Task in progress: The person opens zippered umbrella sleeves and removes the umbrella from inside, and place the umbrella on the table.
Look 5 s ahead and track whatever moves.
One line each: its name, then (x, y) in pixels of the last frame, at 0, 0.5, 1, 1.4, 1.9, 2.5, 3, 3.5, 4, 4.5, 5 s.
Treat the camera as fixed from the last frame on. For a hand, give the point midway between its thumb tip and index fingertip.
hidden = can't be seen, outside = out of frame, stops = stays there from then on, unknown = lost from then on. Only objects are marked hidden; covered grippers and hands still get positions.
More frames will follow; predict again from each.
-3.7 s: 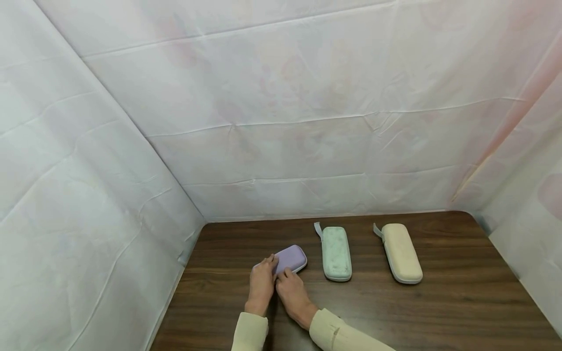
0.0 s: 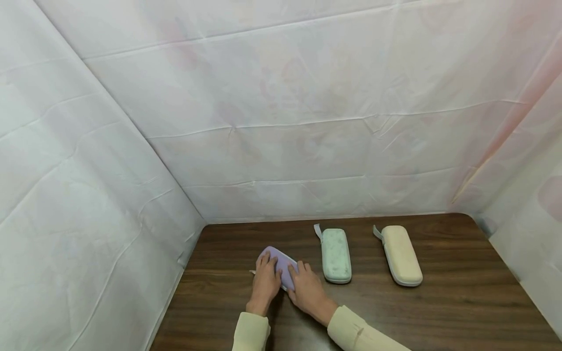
left hand: (276, 267) (278, 264) (279, 263) (281, 262) (282, 262) (283, 262) (284, 261) (285, 262) (286, 262) (285, 261) (289, 272)

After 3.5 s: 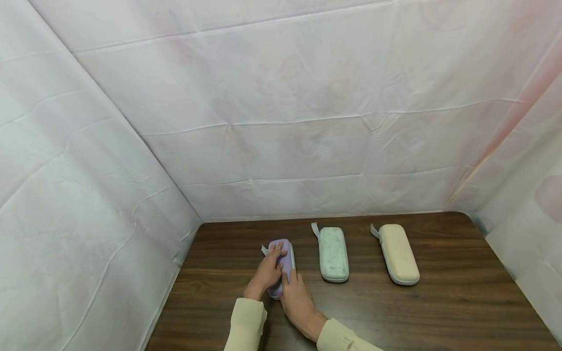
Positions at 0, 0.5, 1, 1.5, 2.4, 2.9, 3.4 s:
left hand: (282, 262) (283, 261) (282, 261) (287, 272) (269, 266) (259, 268) (249, 272)
right hand: (280, 286) (279, 286) (285, 284) (294, 282) stops

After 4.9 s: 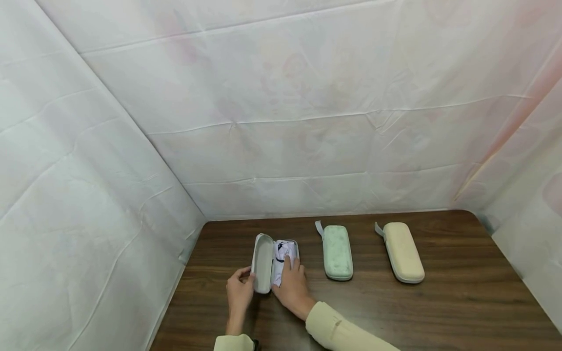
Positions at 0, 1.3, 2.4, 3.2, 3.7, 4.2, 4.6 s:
purple zippered umbrella case: (274, 266) (274, 266) (274, 265) (274, 265) (273, 263) (266, 263) (255, 260)
folded lavender umbrella: (284, 267) (284, 267) (283, 264) (282, 261) (283, 253) (288, 243) (289, 242)
left hand: (251, 274) (252, 274) (252, 274) (252, 274) (251, 272) (241, 272) (229, 270)
right hand: (279, 272) (279, 272) (283, 267) (279, 266) (281, 262) (286, 252) (286, 249)

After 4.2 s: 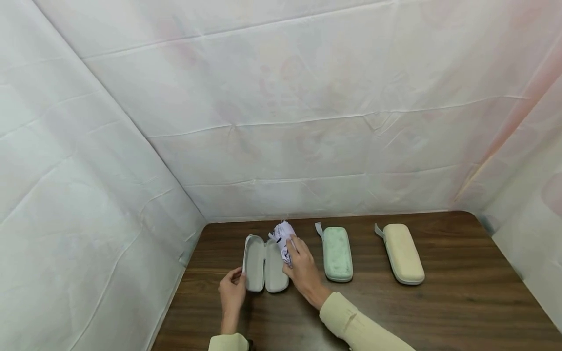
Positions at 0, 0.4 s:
purple zippered umbrella case: (266, 264) (255, 261)
left hand: (241, 274) (229, 272)

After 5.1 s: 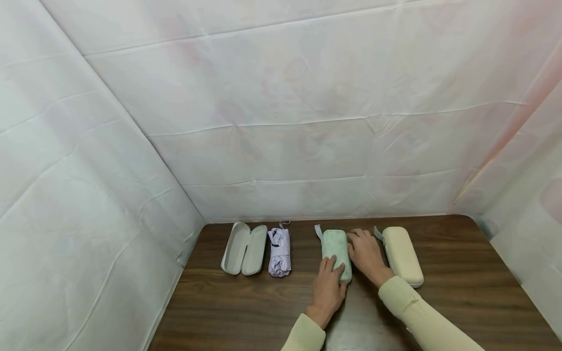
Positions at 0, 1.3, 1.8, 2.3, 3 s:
mint green zippered umbrella case: (336, 256) (335, 263) (336, 265) stops
left hand: (345, 274) (339, 287) stops

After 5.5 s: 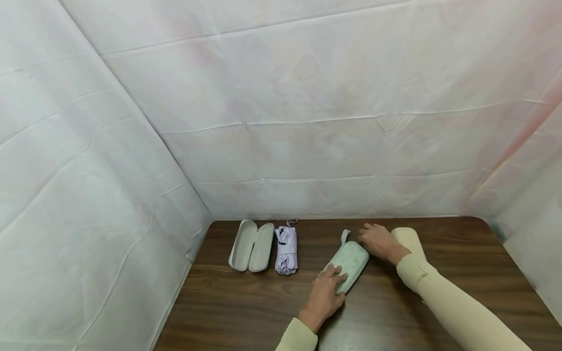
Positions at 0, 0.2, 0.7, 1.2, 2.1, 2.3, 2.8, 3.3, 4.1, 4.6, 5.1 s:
right hand: (361, 243) (365, 245) (370, 249) (373, 252) (374, 261) (374, 263) (373, 266) (371, 266) (367, 263) stops

